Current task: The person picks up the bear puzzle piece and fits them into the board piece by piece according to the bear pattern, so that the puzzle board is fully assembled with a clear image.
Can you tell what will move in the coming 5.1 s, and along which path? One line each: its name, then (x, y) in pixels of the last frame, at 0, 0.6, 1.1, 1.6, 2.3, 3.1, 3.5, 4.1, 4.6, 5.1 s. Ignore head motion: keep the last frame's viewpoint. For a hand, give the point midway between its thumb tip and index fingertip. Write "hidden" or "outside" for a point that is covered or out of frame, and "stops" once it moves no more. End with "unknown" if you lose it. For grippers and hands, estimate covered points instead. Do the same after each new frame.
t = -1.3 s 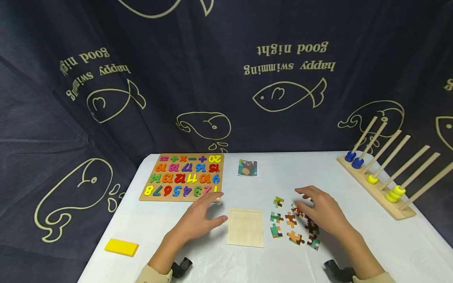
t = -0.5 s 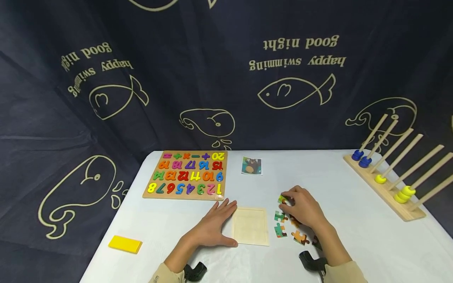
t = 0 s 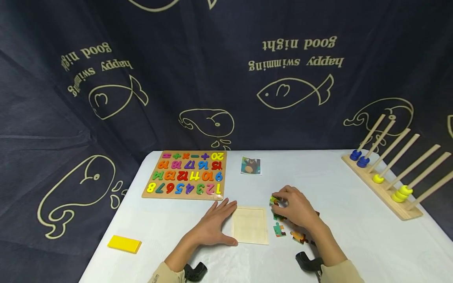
light green corner puzzle piece: (274, 201) (251, 210) (249, 212) (243, 213) stops
bear head puzzle piece: (301, 209) (301, 209) (301, 209) (301, 209) (301, 209) (300, 208) (301, 206) (297, 205) (277, 209) (256, 212)
right hand: (273, 203) (253, 211) (253, 216) (246, 219) (244, 219) (298, 207) (301, 209) (297, 208) (277, 211) (256, 214)

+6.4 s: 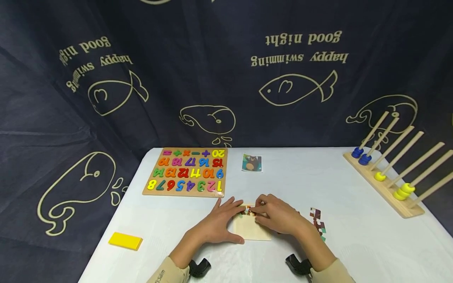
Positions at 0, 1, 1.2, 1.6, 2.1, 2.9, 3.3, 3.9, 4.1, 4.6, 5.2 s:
dark purple corner puzzle piece: (316, 213) (316, 213) (316, 213) (316, 213) (315, 212) (314, 211) (300, 209) (269, 211) (266, 212) (262, 213) (261, 213)
right hand: (254, 216) (253, 215) (252, 213) (257, 207) (301, 205) (315, 213) (300, 211) (269, 214) (265, 216) (261, 215) (260, 213)

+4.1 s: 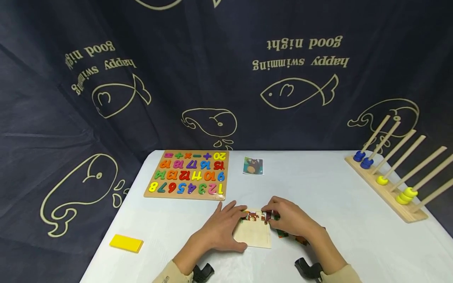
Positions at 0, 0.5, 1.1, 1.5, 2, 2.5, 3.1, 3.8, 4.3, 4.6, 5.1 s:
teal green edge puzzle piece: (281, 217) (281, 217) (281, 217) (281, 217) (281, 217) (281, 217) (281, 214) (256, 223) (245, 224) stops
left hand: (248, 231) (254, 231) (257, 233) unknown
right hand: (266, 219) (262, 218) (261, 216) (261, 218) (260, 219) (271, 207) (283, 217) (258, 225) (247, 226) (244, 225) (244, 224)

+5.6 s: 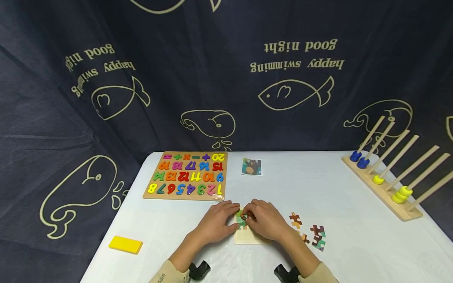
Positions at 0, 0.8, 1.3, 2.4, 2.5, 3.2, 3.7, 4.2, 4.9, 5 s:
brown and orange bear chest puzzle piece: hidden hidden (295, 220) (296, 220) (295, 219) (291, 216) (275, 220) (257, 223) (250, 223) (250, 223)
right hand: (245, 220) (260, 208) (288, 211) (299, 221) (299, 220) (296, 221) (280, 223) (262, 225) (256, 225) (256, 225)

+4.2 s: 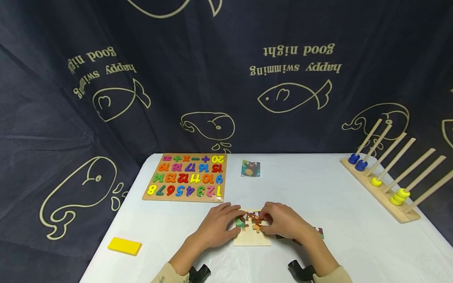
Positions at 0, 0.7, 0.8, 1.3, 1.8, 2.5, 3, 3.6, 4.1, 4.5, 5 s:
dark brown and teal edge puzzle piece: (319, 231) (319, 231) (319, 231) (319, 231) (319, 231) (319, 231) (319, 231) (315, 230) (293, 224) (267, 222) (259, 225)
left hand: (243, 222) (244, 226) (244, 225) (244, 227) (245, 228) (246, 229) (246, 230) (247, 231) (247, 233) stops
right hand: (261, 227) (255, 227) (255, 226) (255, 227) (256, 229) (261, 222) (304, 220) (319, 236) (296, 227) (271, 225) (261, 228)

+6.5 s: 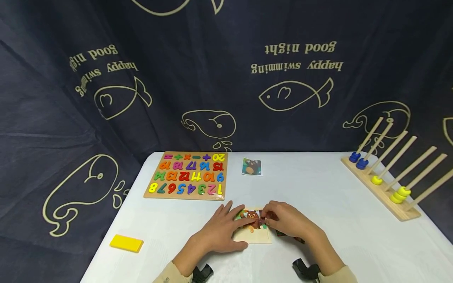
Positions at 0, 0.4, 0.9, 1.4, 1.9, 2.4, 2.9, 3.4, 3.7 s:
teal corner puzzle piece: (280, 233) (280, 229) (278, 227) (253, 229) (244, 232) stops
left hand: (252, 234) (247, 234) (247, 233) (243, 229) stops
right hand: (265, 221) (279, 230) (278, 230) (252, 231) (242, 234) (244, 230) (244, 230) (258, 221) (275, 221)

